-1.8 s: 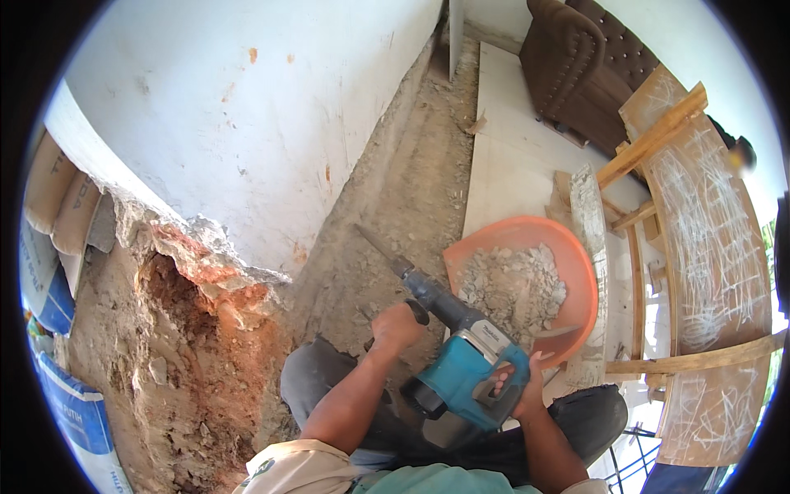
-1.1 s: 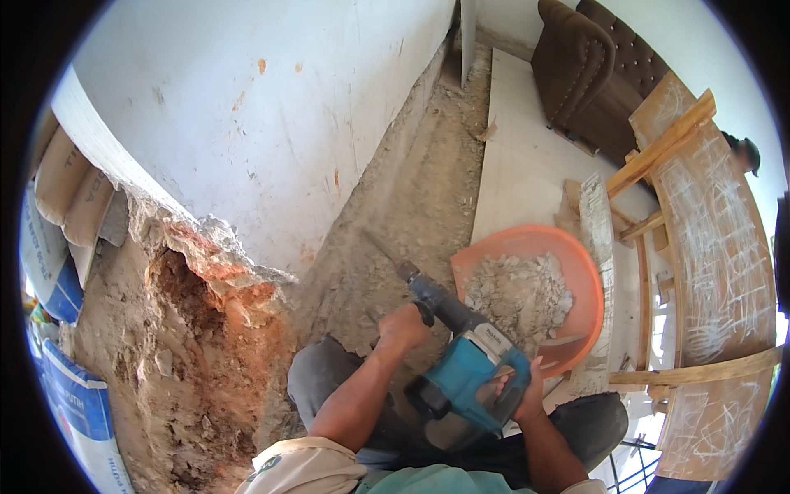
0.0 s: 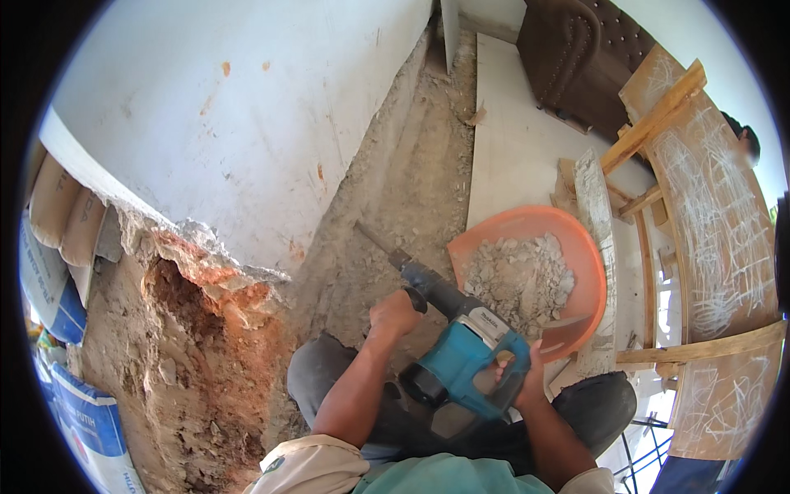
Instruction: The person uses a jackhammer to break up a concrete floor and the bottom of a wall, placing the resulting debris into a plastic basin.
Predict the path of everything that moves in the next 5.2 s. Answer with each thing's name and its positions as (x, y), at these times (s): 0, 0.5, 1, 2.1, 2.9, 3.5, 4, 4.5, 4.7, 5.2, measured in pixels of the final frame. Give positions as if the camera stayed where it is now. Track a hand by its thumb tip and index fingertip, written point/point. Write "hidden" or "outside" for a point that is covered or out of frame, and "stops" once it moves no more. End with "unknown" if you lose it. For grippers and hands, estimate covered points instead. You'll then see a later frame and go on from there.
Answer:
teal Makita jackhammer: (470, 340) (472, 343) (485, 335) (510, 360) (540, 248) (527, 156) (507, 158) (455, 147) (439, 159) (489, 226)
left hand: (420, 317)/(404, 309) (422, 322)/(406, 312) (437, 304)/(424, 296) (463, 322)/(443, 320) (478, 260)/(469, 262) (472, 206)/(463, 220) (460, 201)/(456, 213) (434, 203)/(431, 210) (429, 213)/(426, 220) (459, 251)/(451, 258)
right hand: (542, 342)/(513, 359) (540, 346)/(512, 362) (556, 341)/(545, 345) (607, 368)/(586, 363) (665, 143)/(649, 190) (584, 26)/(600, 78) (561, 16)/(580, 69) outside/(507, 22) outside/(489, 29) (567, 83)/(587, 134)

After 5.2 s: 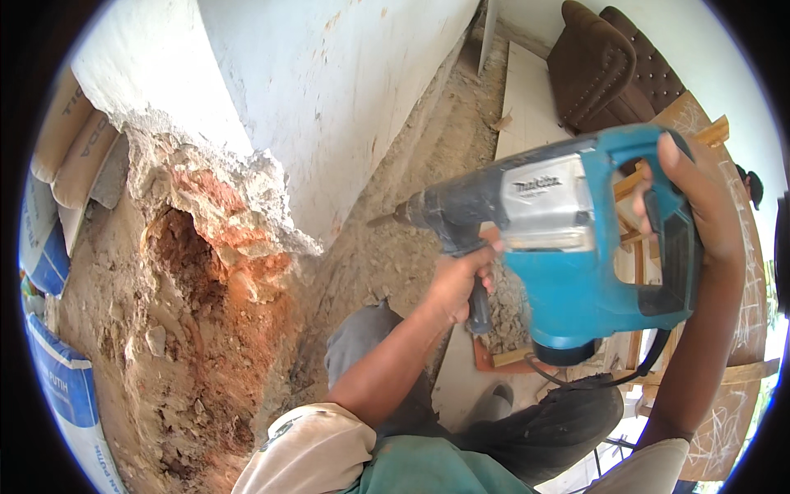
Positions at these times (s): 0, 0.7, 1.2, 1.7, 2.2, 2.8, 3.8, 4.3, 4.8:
teal Makita jackhammer: (548, 231) (572, 299) (576, 276) (557, 267) (548, 274) (554, 262) (569, 263) (584, 281) (581, 254)
left hand: (499, 250)/(489, 256) (513, 272)/(499, 268) (516, 267)/(502, 260) (507, 258)/(500, 251) (500, 258)/(494, 251) (502, 256)/(493, 251) (512, 264)/(498, 269) (517, 270)/(503, 278) (516, 259)/(503, 267)
right hand: (662, 132)/(655, 172) (750, 271)/(704, 245) (722, 225)/(685, 228) (748, 199)/(689, 183) (736, 250)/(672, 185) (709, 210)/(660, 187) (691, 204)/(664, 226) (694, 223)/(670, 250) (676, 185)/(661, 214)

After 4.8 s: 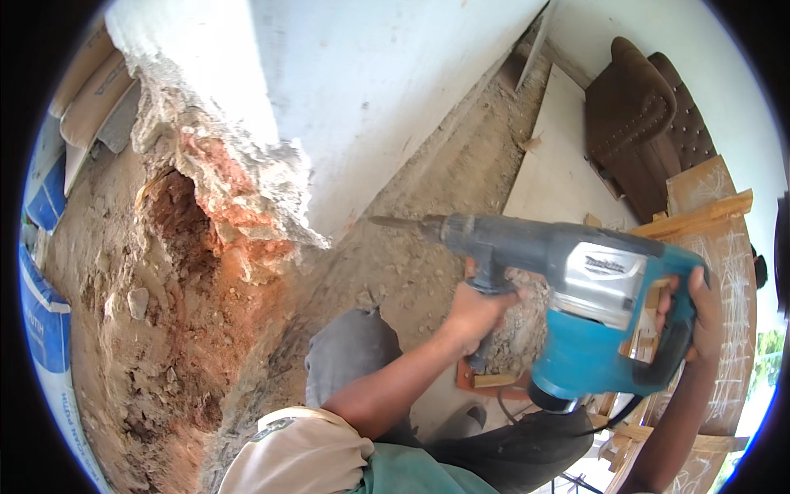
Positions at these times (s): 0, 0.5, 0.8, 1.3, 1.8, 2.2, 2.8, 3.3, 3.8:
teal Makita jackhammer: (590, 300) (570, 305) (567, 308) (564, 300) (557, 291) (552, 301) (566, 355) (576, 315) (588, 297)
left hand: (523, 289)/(508, 294) (511, 294)/(494, 299) (504, 301)/(488, 306) (501, 297)/(484, 302) (498, 291)/(482, 295) (493, 299)/(478, 300) (511, 322)/(493, 321) (513, 294)/(498, 296) (520, 287)/(504, 288)
right hand: (698, 256)/(675, 278) (683, 272)/(659, 288) (677, 284)/(653, 301) (668, 271)/(648, 290) (664, 255)/(646, 276) (654, 278)/(634, 297) (676, 363)/(649, 359) (710, 297)/(678, 308) (715, 266)/(683, 283)

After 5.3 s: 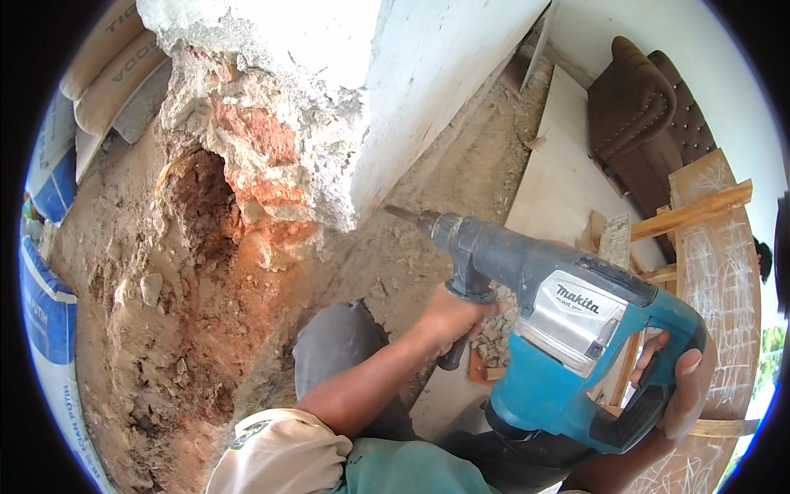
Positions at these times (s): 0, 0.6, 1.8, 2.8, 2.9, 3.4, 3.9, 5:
teal Makita jackhammer: (557, 338) (564, 325) (551, 304) (543, 291) (539, 282) (527, 269) (514, 300) (496, 317)
left hand: (508, 304)/(493, 303) (510, 298)/(494, 299) (503, 283)/(487, 285) (494, 282)/(484, 282) (492, 280)/(482, 281) (482, 273)/(473, 274) (460, 287)/(455, 287) (444, 295)/(439, 297)
right hand: (703, 342)/(666, 329) (693, 334)/(657, 324) (681, 300)/(648, 299) (657, 281)/(630, 290) (655, 271)/(628, 284) (635, 239)/(614, 260) (617, 307)/(586, 320) (585, 320)/(563, 338)

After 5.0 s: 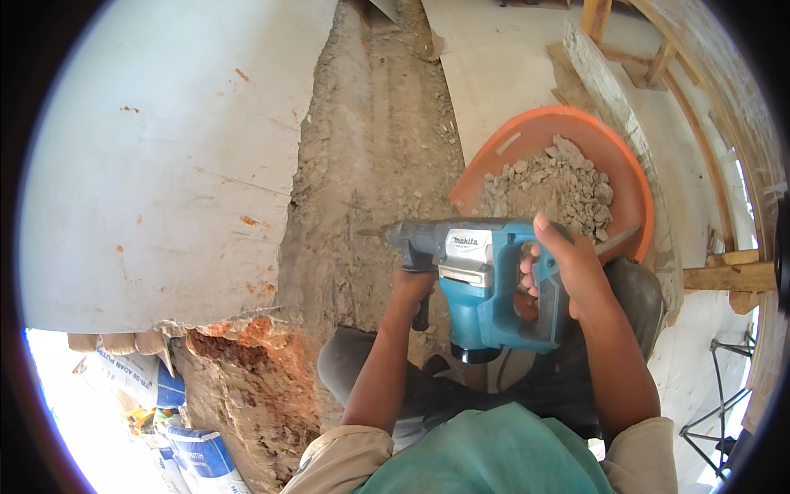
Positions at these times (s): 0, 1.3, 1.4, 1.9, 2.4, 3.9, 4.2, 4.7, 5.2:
teal Makita jackhammer: (467, 268) (470, 266) (472, 265) (474, 264) (476, 264) (477, 264) (477, 262) (502, 253) (467, 301)
left hand: (434, 269)/(433, 273) (444, 268)/(436, 271) (446, 268)/(437, 271) (446, 270)/(440, 272) (447, 269)/(440, 272) (449, 269)/(441, 270) (451, 268)/(443, 268) (462, 255)/(452, 255) (418, 248)/(413, 239)
right hand: (539, 215)/(539, 251) (541, 217)/(541, 253) (542, 215)/(541, 252) (542, 215)/(542, 251) (545, 216)/(541, 249) (547, 215)/(541, 250) (544, 219)/(540, 249) (585, 227)/(574, 241) (679, 453)/(612, 286)

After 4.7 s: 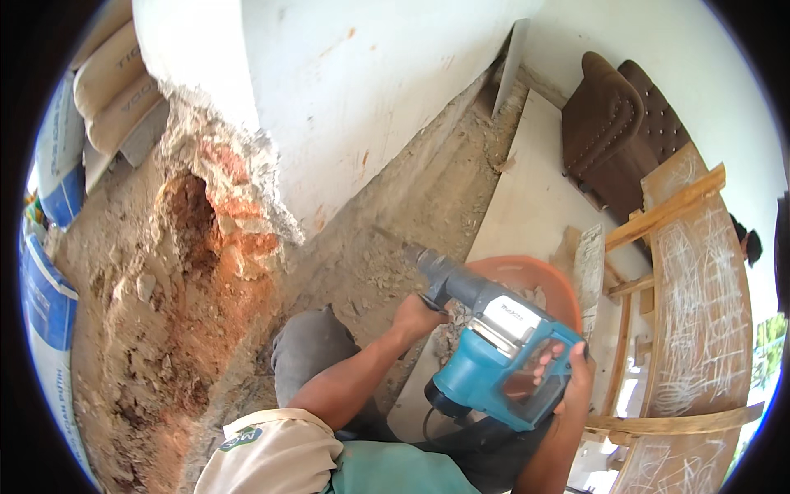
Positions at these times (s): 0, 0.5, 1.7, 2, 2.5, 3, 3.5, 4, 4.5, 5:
teal Makita jackhammer: (496, 335) (538, 344) (506, 253) (495, 222) (454, 210) (468, 230) (497, 273) (483, 271) (477, 287) (465, 284)
left hand: (447, 319)/(432, 313) (482, 298)/(468, 289) (466, 241)/(461, 252) (461, 228)/(455, 239) (441, 226)/(436, 236) (445, 232)/(444, 239) (466, 250)/(462, 253) (456, 247)/(456, 255) (462, 253)/(460, 241) (456, 247)/(453, 236)
right hand: (581, 342)/(559, 349) (672, 357)/(634, 347) (665, 142)/(628, 195) (629, 59)/(598, 137) (548, 18)/(554, 100) (559, 50)/(564, 133) (654, 170)/(618, 220) (641, 138)/(600, 199) (512, 280)/(578, 231) (489, 304)/(551, 235)

